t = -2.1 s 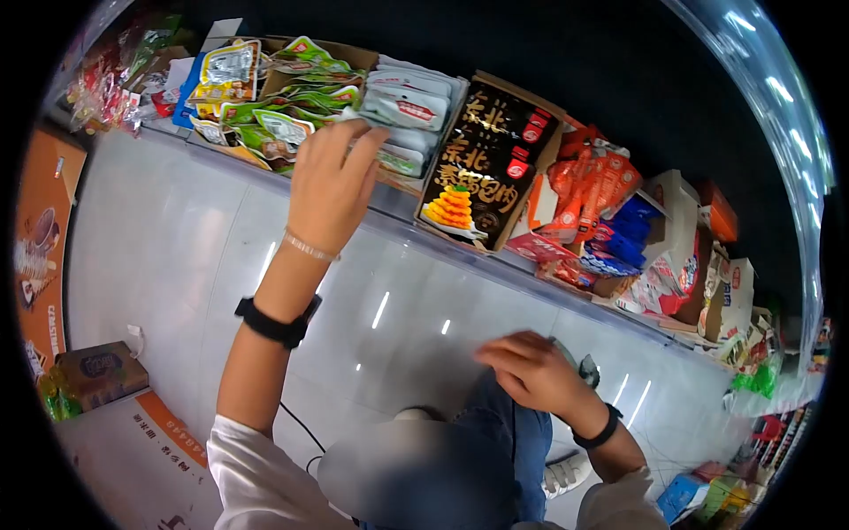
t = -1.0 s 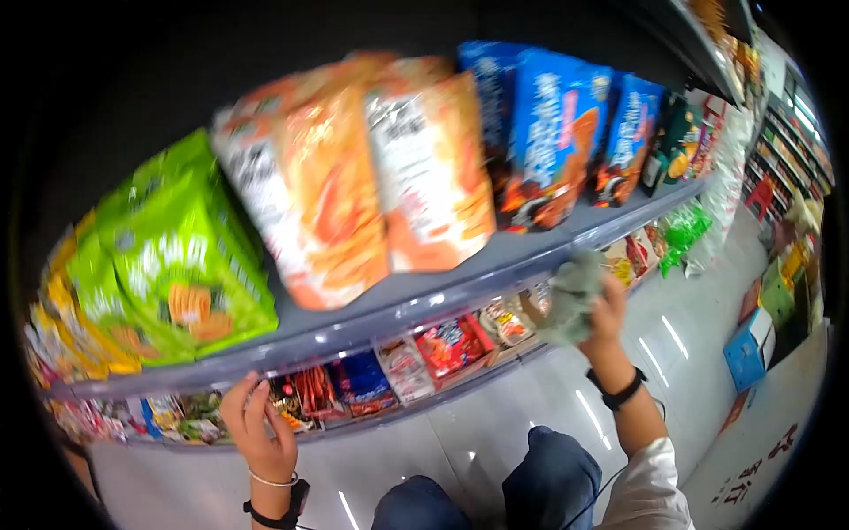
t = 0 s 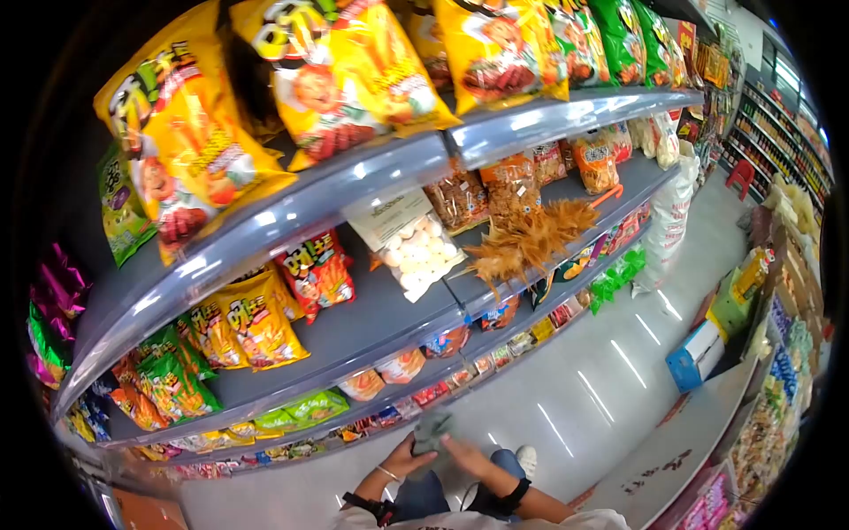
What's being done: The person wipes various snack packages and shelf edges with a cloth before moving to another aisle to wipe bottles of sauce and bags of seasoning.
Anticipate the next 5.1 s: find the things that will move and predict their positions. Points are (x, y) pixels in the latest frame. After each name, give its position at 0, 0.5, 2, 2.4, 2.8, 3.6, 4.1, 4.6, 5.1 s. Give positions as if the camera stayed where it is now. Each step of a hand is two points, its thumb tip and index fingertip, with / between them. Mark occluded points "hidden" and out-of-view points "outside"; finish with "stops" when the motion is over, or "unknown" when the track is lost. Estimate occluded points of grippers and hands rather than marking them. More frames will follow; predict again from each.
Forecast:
gray-green cloth: (430, 431) (312, 485) (297, 417) (252, 379) (307, 370) (327, 416) (337, 435) (306, 431) (193, 396)
white bag of marshmallows: (406, 242) (406, 242) (351, 357) (372, 337) (336, 336) (371, 353) (392, 284) (393, 274) (393, 275)
left hand: (437, 451)/(431, 431) (329, 482)/(333, 474) (291, 393)/(316, 362) (240, 381)/(262, 348) (363, 382)/(354, 344) (337, 387)/(349, 373) (331, 418)/(351, 413) (317, 423)/(304, 407) (221, 410)/(184, 367)
right hand: (442, 436)/(438, 444) (419, 369)/(422, 366) (409, 395)/(381, 344) (397, 359)/(395, 323) (396, 408)/(377, 355) (405, 387)/(398, 351) (408, 283)/(409, 252) (419, 278)/(427, 238) (256, 378)/(246, 348)

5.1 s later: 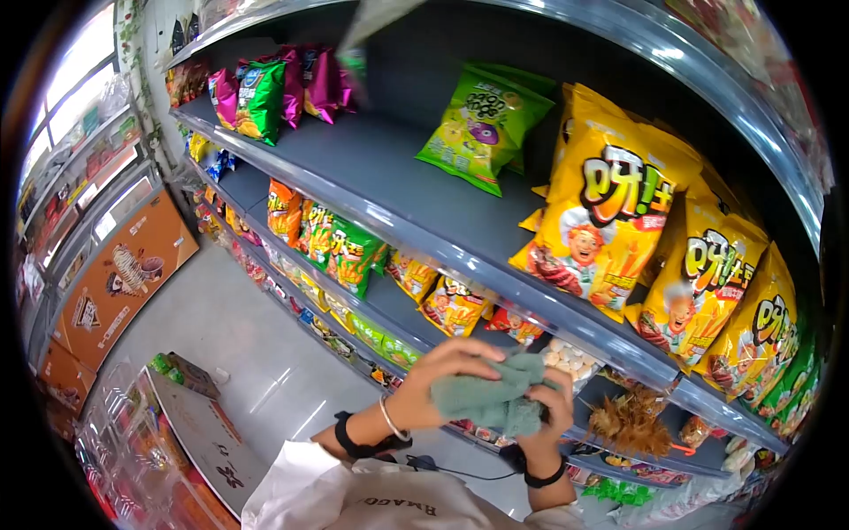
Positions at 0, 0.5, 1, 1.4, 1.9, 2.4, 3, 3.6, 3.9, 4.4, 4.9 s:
gray-green cloth: (494, 394) (387, 220) (319, 182) (397, 236) (651, 386) (689, 410) (725, 434) (760, 448) (766, 454) hidden hidden
left hand: (485, 402)/(494, 365) (377, 260)/(392, 221) (314, 204)/(318, 179) (400, 275)/(408, 245) (647, 418)/(655, 402) (686, 438)/(683, 436) (719, 456)/(720, 460) (749, 461)/(754, 463) (758, 464)/(761, 464) unknown
right hand: (508, 396)/(531, 386) (398, 230)/(404, 201) (324, 199)/(332, 168) (411, 278)/(417, 244) (647, 414)/(666, 395) (694, 421)/(709, 411) (720, 444)/(739, 431) (752, 462)/(769, 448) (759, 464)/(774, 451) unknown

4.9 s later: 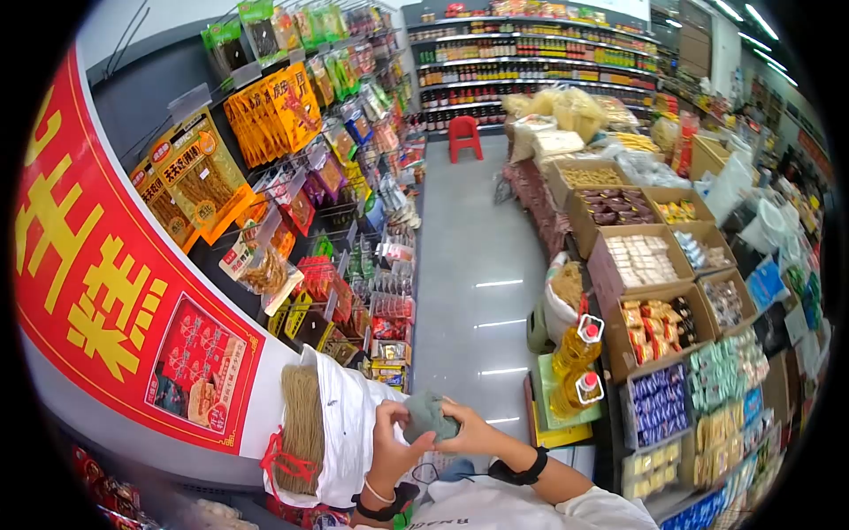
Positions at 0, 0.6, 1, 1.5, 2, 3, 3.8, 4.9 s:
gray-green cloth: (428, 417) (415, 224) (376, 170) (330, 166) (336, 145) (337, 139) (346, 149) (433, 131)
left hand: (431, 424)/(406, 413) (400, 221)/(393, 228) (352, 180)/(346, 179) (315, 166)/(318, 169) (315, 160)/(320, 165) (315, 163)/(321, 169) (343, 154)/(345, 158) (424, 129)/(424, 128)
right hand: (429, 443)/(422, 409) (416, 241)/(425, 227) (378, 175)/(377, 166) (335, 160)/(321, 169) (333, 140)/(328, 143) (338, 144)/(339, 138) (345, 142)/(339, 145) (433, 133)/(434, 135)

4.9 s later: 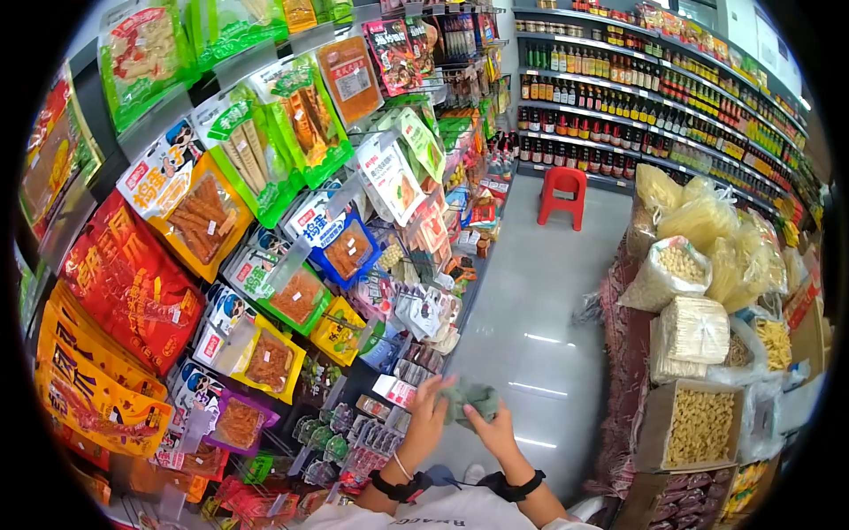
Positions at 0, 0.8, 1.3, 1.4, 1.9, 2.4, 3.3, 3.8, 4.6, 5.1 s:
gray-green cloth: (468, 401) (552, 241) (594, 167) (584, 167) (553, 131) (538, 127) (551, 140) (545, 115) (564, 102) (571, 110)
red plastic stool: (562, 196) (562, 196) (562, 196) (562, 196) (562, 196) (562, 196) (591, 209) (560, 179) stops
left hand: (445, 395)/(451, 378) (537, 208)/(533, 219) (582, 170)/(582, 169) (572, 165)/(574, 164) (541, 121)/(538, 122) (542, 126)/(540, 127) (557, 137)/(556, 139) (549, 114)/(547, 114) (553, 91)/(554, 92) (533, 129)/(533, 129)
right hand: (467, 407)/(469, 402) (570, 254)/(569, 257) (606, 172)/(598, 178) (589, 165)/(585, 171) (568, 139)/(569, 141) (574, 146)/(571, 149) (610, 189)/(610, 195) (569, 129)/(568, 135) (567, 100)/(565, 98) (569, 113)/(568, 110)

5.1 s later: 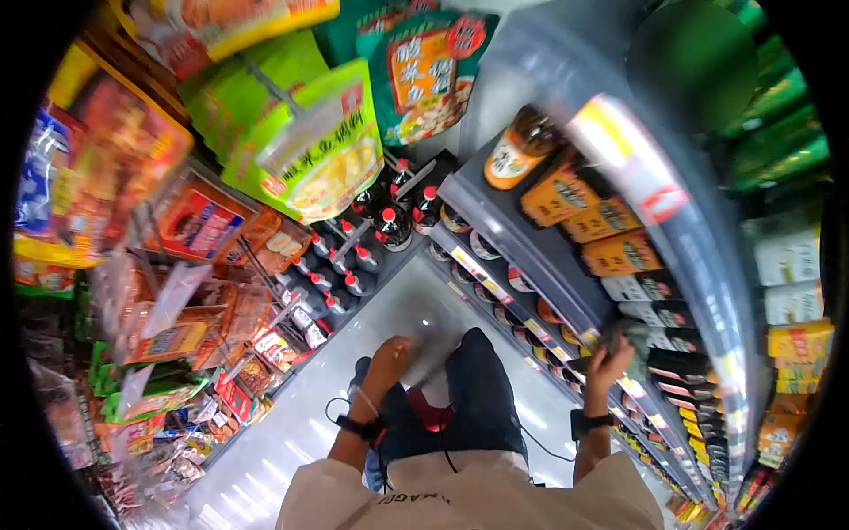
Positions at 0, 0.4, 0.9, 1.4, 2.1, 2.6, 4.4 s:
gray-green cloth: (621, 344) (638, 346) (629, 371) (516, 390) (533, 366) (543, 391) hidden
large dark sauce bottle with orange label and red handle: (588, 339) (588, 339) (588, 339) (588, 339) (588, 339) (588, 339) (569, 396)
left hand: (411, 343)/(414, 337) (424, 340)/(426, 333) (427, 371)/(431, 365) (509, 398)/(511, 382) (499, 370)/(502, 367) (513, 402)/(525, 387) unknown
right hand: (606, 342)/(619, 330) (633, 351)/(649, 343) (632, 381)/(645, 380) (525, 405)/(529, 395) (562, 364)/(566, 354) (516, 429)/(523, 415) (566, 409)/(556, 409)

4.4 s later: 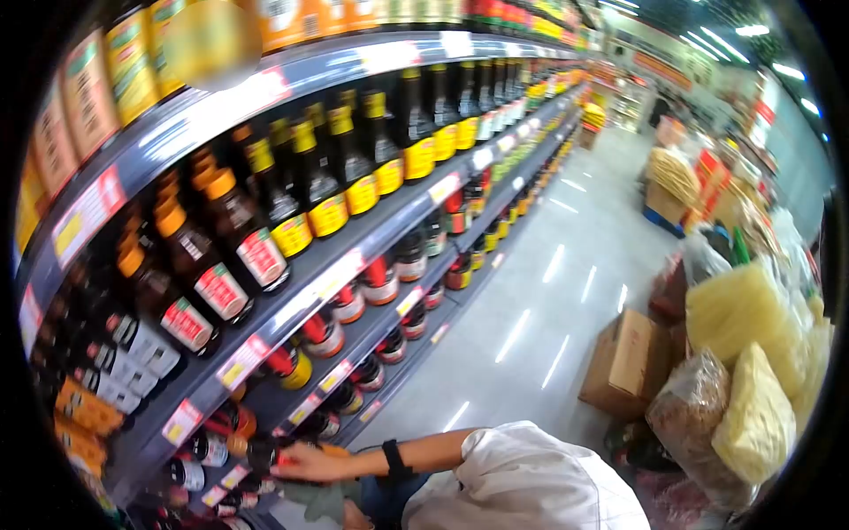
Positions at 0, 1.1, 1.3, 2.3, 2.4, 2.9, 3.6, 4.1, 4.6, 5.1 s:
gray-green cloth: hidden hidden hidden hidden hidden hidden hidden hidden (362, 525) outside
large dark sauce bottle with orange label and red handle: (269, 456) (376, 490) (369, 501) outside outside outside outside outside (295, 499) (272, 450)
right hand: (272, 468)/(291, 471) outside outside outside outside outside outside outside (314, 495)/(330, 497) (269, 424)/(293, 440)

